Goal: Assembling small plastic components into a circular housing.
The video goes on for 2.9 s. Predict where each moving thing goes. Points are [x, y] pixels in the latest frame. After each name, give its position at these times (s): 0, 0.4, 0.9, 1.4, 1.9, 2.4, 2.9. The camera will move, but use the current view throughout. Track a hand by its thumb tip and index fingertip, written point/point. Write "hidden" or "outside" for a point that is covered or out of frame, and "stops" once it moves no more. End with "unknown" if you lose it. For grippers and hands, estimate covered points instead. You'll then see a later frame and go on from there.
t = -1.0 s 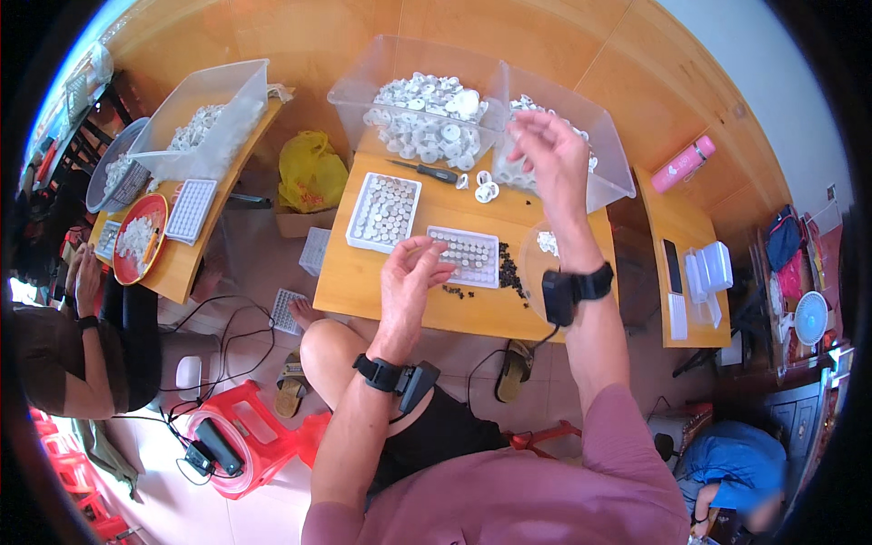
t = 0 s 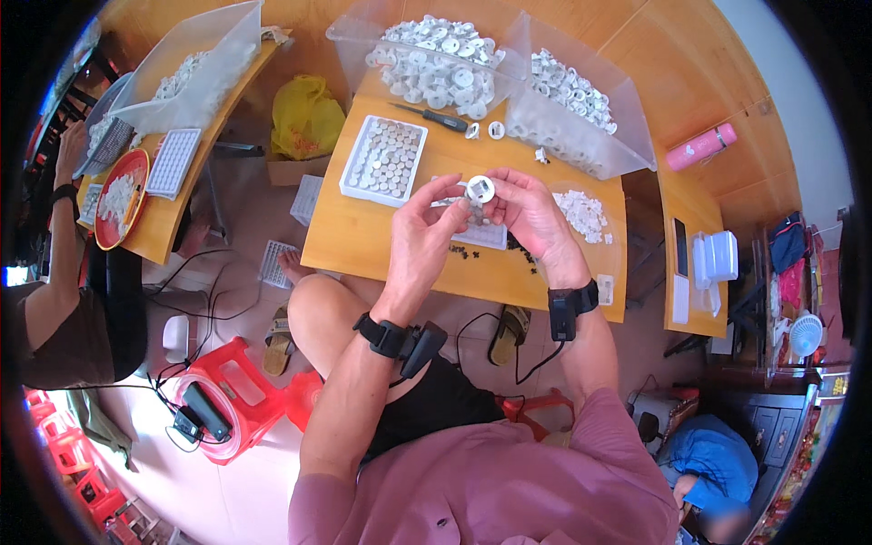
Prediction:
white circular plastic housing: [480, 189] [458, 199] [467, 208] [435, 193] [439, 197] [451, 205] [450, 204]
left hand: [463, 201]/[459, 183] [451, 198]/[451, 196] [446, 194]/[459, 186] [414, 189]/[431, 180] [419, 191]/[434, 184] [432, 197]/[446, 190] [435, 201]/[447, 190]
right hand: [497, 180]/[487, 178] [479, 198]/[469, 190] [478, 199]/[469, 194] [492, 223]/[487, 215] [488, 232]/[482, 228] [480, 216]/[480, 208] [466, 209]/[469, 206]

